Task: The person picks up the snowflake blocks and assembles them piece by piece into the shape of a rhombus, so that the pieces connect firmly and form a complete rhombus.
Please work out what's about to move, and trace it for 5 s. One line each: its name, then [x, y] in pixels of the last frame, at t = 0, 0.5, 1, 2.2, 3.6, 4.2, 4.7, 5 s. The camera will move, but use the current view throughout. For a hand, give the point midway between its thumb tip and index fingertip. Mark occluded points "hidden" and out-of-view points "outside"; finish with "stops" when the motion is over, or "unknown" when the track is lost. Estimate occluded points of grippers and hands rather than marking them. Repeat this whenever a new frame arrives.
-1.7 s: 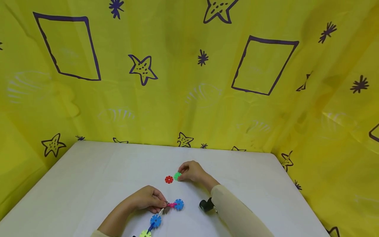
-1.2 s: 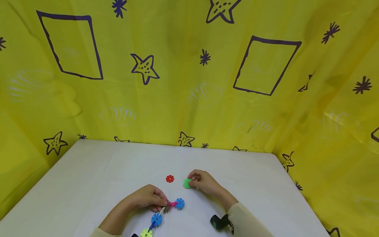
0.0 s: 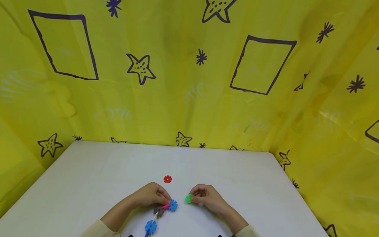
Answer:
green snowflake block: [189, 199] [183, 203] [181, 205] [180, 206] [177, 208] [174, 210] stops
red snowflake block: [168, 179] [168, 179] [168, 179] [168, 179] [167, 178] [168, 180] [179, 185] [185, 196]
long multicolored snowflake block chain: [156, 216] [156, 219] [157, 220] [157, 220] [155, 225] [152, 228] stops
left hand: [173, 203] [172, 206] [174, 206] [176, 206] [172, 210] [169, 212] stops
right hand: [192, 198] [186, 203] [184, 206] [182, 207] [173, 177] [171, 181] [181, 182] [187, 194]

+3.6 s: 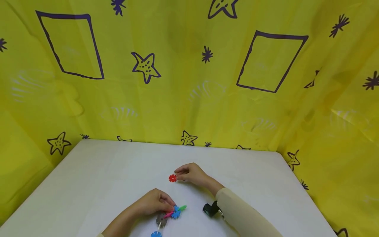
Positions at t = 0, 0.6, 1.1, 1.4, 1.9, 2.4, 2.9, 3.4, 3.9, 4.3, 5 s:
red snowflake block: [172, 178] [173, 179] [184, 184] [191, 196] [192, 206] stops
left hand: [177, 209] [174, 211] [174, 211] [175, 212] [177, 211] [179, 211] [181, 211] [181, 209] [165, 222] outside outside
right hand: [178, 177] [176, 180] [186, 181] [192, 194] [194, 204] [191, 205] [190, 206] [192, 204] [205, 223] outside outside

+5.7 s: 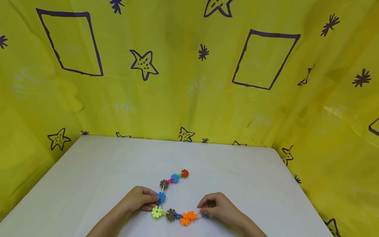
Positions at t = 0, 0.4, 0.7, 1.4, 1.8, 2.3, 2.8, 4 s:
green snowflake block: [180, 175] [180, 170] [180, 170] [180, 170] [180, 170] [181, 169] [180, 165] [179, 166]
red snowflake block: [185, 173] [184, 168] [185, 168] [185, 168] [185, 168] [186, 167] [185, 164] [183, 163]
long multicolored snowflake block chain: [161, 197] [162, 190] [163, 186] [163, 186] [162, 189] [163, 189] [160, 183] [161, 183]
short orange, white and blue block chain: [198, 215] [198, 207] [199, 207] [200, 207] [200, 206] [200, 206] [198, 204] [198, 203]
left hand: [161, 200] [162, 193] [157, 189] [179, 203] [173, 206] [175, 206] [171, 197] [181, 200]
right hand: [201, 212] [201, 205] [202, 205] [203, 204] [203, 204] [203, 206] [201, 203] [200, 203]

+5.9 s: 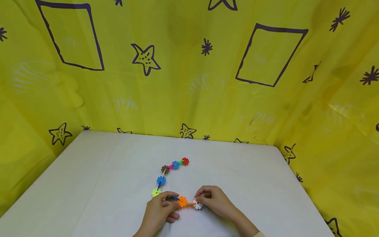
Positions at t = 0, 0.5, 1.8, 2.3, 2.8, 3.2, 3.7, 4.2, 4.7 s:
green snowflake block: [181, 163] [182, 164] [185, 158] [185, 156] [185, 156] [185, 157] [185, 157] [188, 162] [196, 175]
red snowflake block: [185, 161] [186, 162] [190, 158] [190, 157] [190, 157] [190, 158] [189, 158] [193, 166] [200, 181]
long multicolored snowflake block chain: [161, 180] [161, 180] [160, 167] [161, 164] [161, 163] [160, 164] [160, 164] [162, 163] [173, 162]
short orange, white and blue block chain: [198, 205] [195, 204] [180, 200] [177, 197] [176, 197] [176, 196] [176, 197] [174, 195] [164, 196]
left hand: [182, 202] [182, 201] [172, 189] [170, 186] [170, 187] [169, 188] [167, 188] [165, 186] [161, 182]
right hand: [198, 200] [194, 200] [182, 196] [178, 191] [177, 191] [179, 190] [196, 156] [193, 162] [201, 178]

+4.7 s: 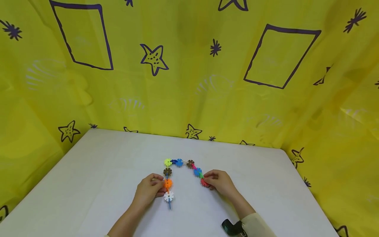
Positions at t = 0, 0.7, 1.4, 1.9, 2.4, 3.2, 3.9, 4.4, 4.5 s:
green snowflake block: [201, 176] [201, 189] [195, 191] [196, 191] [197, 201] [200, 206] [204, 209] stops
red snowflake block: [205, 182] [202, 196] [194, 198] [195, 199] [195, 208] [198, 214] [202, 217] stops
long multicolored snowflake block chain: [179, 163] [184, 167] [187, 166] [189, 166] [195, 172] [199, 176] [200, 178] stops
short orange, white and blue block chain: [169, 196] [162, 196] [169, 192] [167, 190] [164, 188] [164, 188] [164, 189] stops
left hand: [166, 182] [161, 197] [170, 193] [167, 189] [165, 185] [168, 183] [171, 181] [174, 182] [174, 182]
right hand: [206, 179] [205, 194] [197, 196] [198, 197] [199, 207] [204, 212] [215, 180] [203, 168] [199, 167]

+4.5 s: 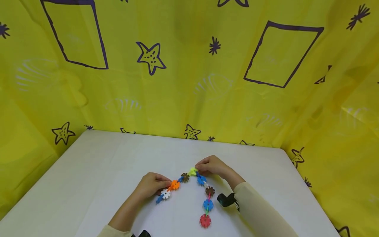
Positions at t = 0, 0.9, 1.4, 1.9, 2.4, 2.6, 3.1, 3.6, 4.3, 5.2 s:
green snowflake block: [207, 212] [213, 225] [213, 225] [214, 227] [214, 227] [214, 228] [214, 228] [214, 228] [217, 225] [218, 226]
red snowflake block: [205, 221] [212, 232] [212, 232] [213, 233] [213, 233] [212, 233] [212, 234] [213, 234] [217, 233] [217, 234]
long multicolored snowflake block chain: [201, 180] [206, 189] stops
short orange, white and blue block chain: [166, 194] [167, 202] [167, 202] [168, 203] [168, 204] [168, 204] [167, 204] [169, 206] [170, 209] [173, 210]
left hand: [173, 184] [180, 191] [180, 191] [180, 191] [180, 191] [180, 192] [179, 192] [179, 195] [183, 196] [181, 195]
right hand: [199, 169] [194, 174] [186, 186] [188, 186] [188, 187] [187, 187] [188, 189] stops

